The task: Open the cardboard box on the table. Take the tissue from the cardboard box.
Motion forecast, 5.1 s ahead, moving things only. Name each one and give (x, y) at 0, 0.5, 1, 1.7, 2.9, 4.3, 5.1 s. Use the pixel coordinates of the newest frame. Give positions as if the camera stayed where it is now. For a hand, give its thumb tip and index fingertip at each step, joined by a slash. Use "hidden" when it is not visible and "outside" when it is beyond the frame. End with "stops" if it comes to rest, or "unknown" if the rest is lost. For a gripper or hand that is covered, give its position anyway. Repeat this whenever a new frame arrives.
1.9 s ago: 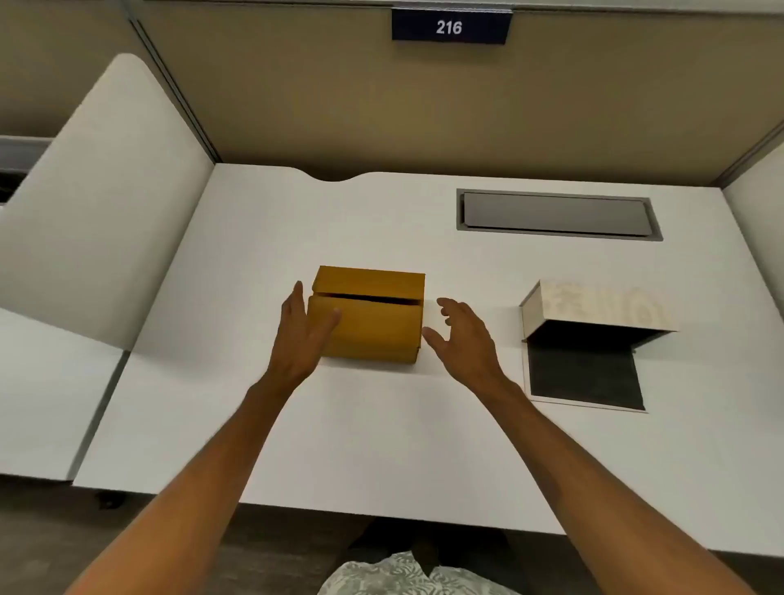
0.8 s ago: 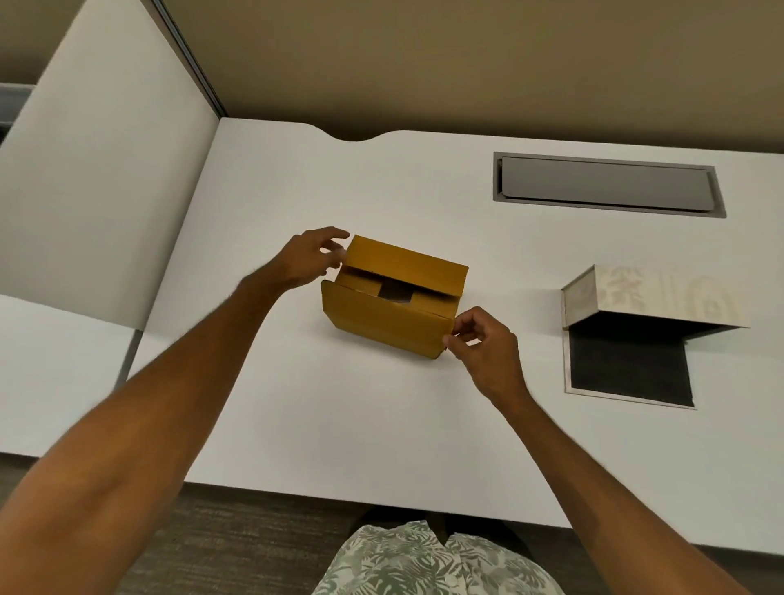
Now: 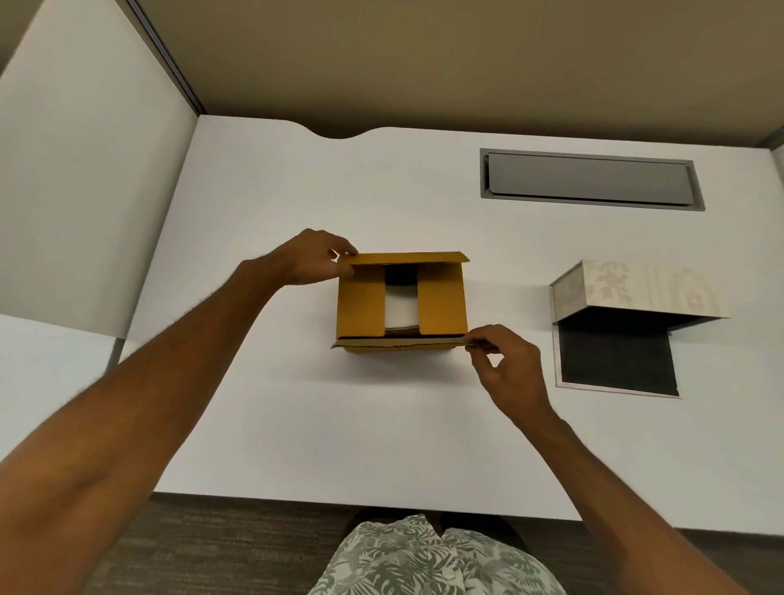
left hand: (353, 269)/(355, 251) (352, 239)/(329, 211) (376, 261)/(360, 225) (390, 310)/(345, 262) (340, 319)/(334, 289) (369, 324)/(383, 275) (343, 305)/(336, 256)
right hand: (473, 348)/(467, 338) (455, 368)/(458, 329) (448, 373)/(434, 323) (411, 328)/(433, 277) (461, 316)/(469, 299) (416, 324)/(419, 294) (418, 326)/(419, 284)

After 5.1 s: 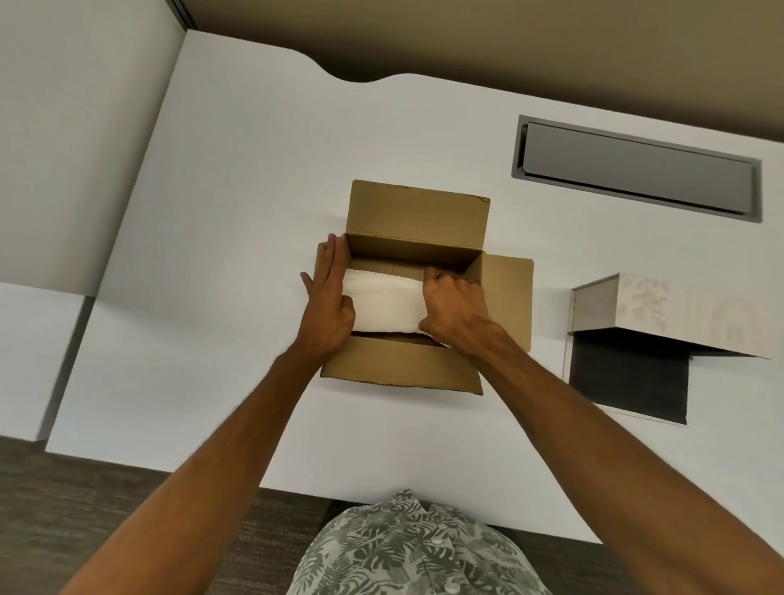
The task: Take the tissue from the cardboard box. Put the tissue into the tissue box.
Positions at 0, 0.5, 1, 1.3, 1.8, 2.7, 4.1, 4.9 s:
stack of white tissues: (399, 303) (405, 282) (407, 281) (415, 288) (460, 317) (672, 453) (626, 460) (633, 461)
left hand: (340, 295)/(337, 239) (343, 283)/(340, 239) (368, 296)/(347, 234) (390, 319)/(372, 221) (387, 331)/(392, 277) (606, 465)/(593, 392) (595, 475)/(574, 429) (637, 481)/(635, 438)
right hand: (421, 324)/(428, 276) (427, 315)/(432, 267) (428, 317)/(441, 270) (443, 316)/(449, 266) (503, 345)/(513, 281) (739, 487)/(727, 420) (656, 490)/(670, 450) (712, 498)/(709, 457)

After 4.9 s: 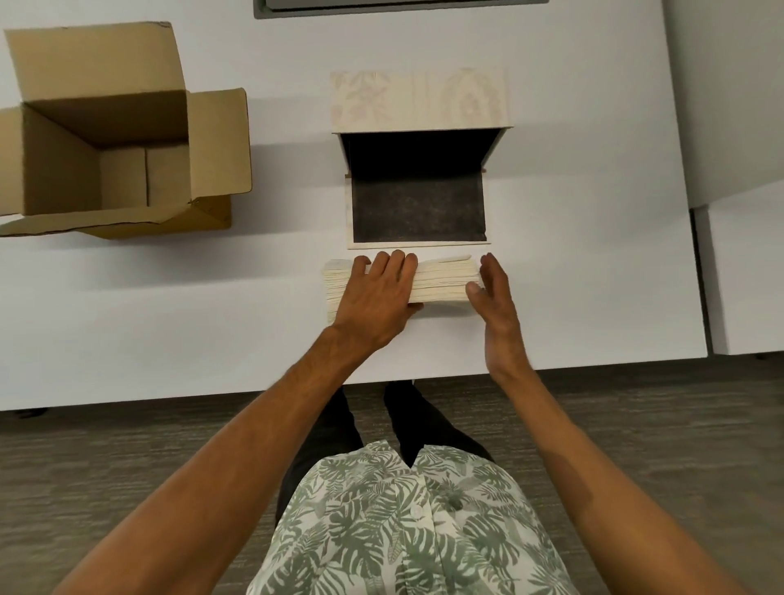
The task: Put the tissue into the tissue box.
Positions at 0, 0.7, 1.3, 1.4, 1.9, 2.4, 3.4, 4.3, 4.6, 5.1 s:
stack of white tissues: (404, 281) (404, 283) (406, 274) (410, 262) (424, 197) (419, 188) stops
left hand: (421, 303)/(411, 260) (421, 302)/(418, 257) (350, 294)/(338, 259) (346, 275)/(340, 246) (368, 198)/(358, 202) (369, 186)/(359, 191) (367, 191)/(356, 191) (366, 185)/(336, 166) (397, 231)/(401, 193) (379, 235)/(396, 195)
right hand: (465, 288)/(484, 257) (436, 318)/(435, 252) (462, 288)/(463, 250) (473, 264)/(473, 236) (479, 188)/(481, 187) (470, 179)/(475, 183) (473, 181)/(481, 186) (471, 182)/(490, 185) (470, 181)/(478, 194) (467, 179)/(473, 184)

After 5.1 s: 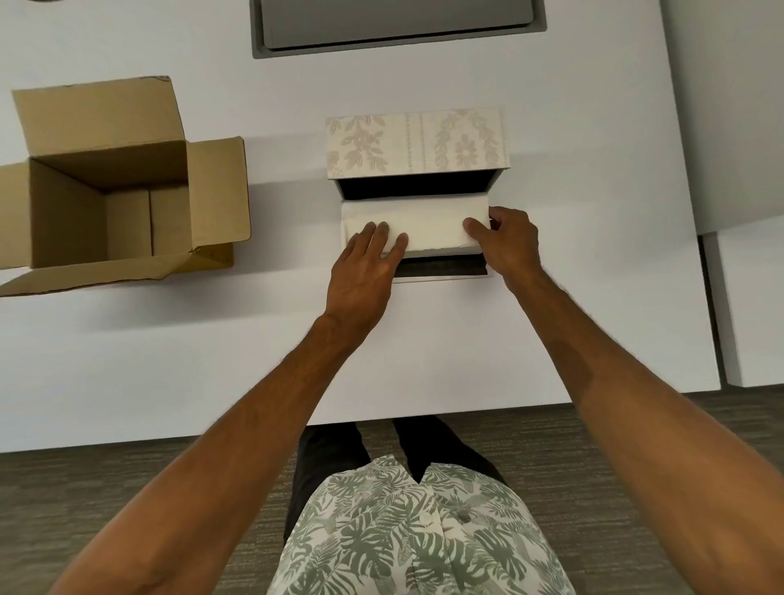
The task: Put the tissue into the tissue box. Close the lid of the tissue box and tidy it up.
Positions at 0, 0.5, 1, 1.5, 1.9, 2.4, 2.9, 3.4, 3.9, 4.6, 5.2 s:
stack of white tissues: (415, 224) (417, 226) (417, 226) (418, 225) (419, 225) (419, 227) (419, 235) (422, 251) (422, 256) hidden hidden
cream patterned tissue box: (418, 185) (418, 185) (418, 185) (418, 185) (418, 185) (419, 187) (418, 197) (418, 208) (418, 211) (419, 215) (418, 221)
left hand: (380, 274)/(395, 234) (380, 235)/(347, 211) (362, 226)/(359, 239) (403, 267)/(394, 239) (395, 275)/(394, 242) (397, 280)/(395, 238) (398, 284)/(394, 244) (397, 290)/(398, 250) (402, 294)/(394, 246) (387, 313)/(376, 266) (397, 316)/(379, 270)
right hand: (467, 217)/(473, 219) (469, 217)/(479, 218) (470, 218)/(479, 224) (470, 219)/(482, 229) (494, 123)/(516, 76) (471, 166)/(478, 119) (476, 196)/(482, 148) (475, 223)/(482, 176) (484, 227)/(483, 187) (485, 237)/(481, 198) (485, 251)/(479, 215)

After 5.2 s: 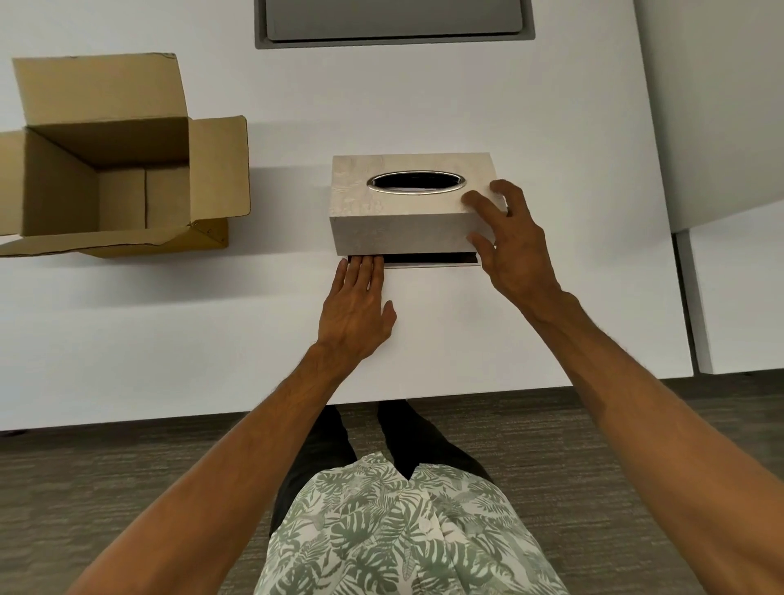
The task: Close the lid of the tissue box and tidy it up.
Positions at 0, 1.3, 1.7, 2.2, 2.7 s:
stack of white tissues: hidden (416, 212) (414, 204) (409, 174) (409, 173)
cream patterned tissue box: (413, 209) (415, 214) (412, 207) (408, 179) (409, 179)
left hand: (391, 298)/(375, 253) (358, 237)/(354, 250) (358, 233)/(353, 235) (353, 200)/(346, 207) (346, 187)/(317, 176)
right hand: (478, 234)/(472, 200) (464, 252)/(480, 211) (469, 221)/(474, 208) (465, 187)/(469, 180) (478, 177)/(490, 166)

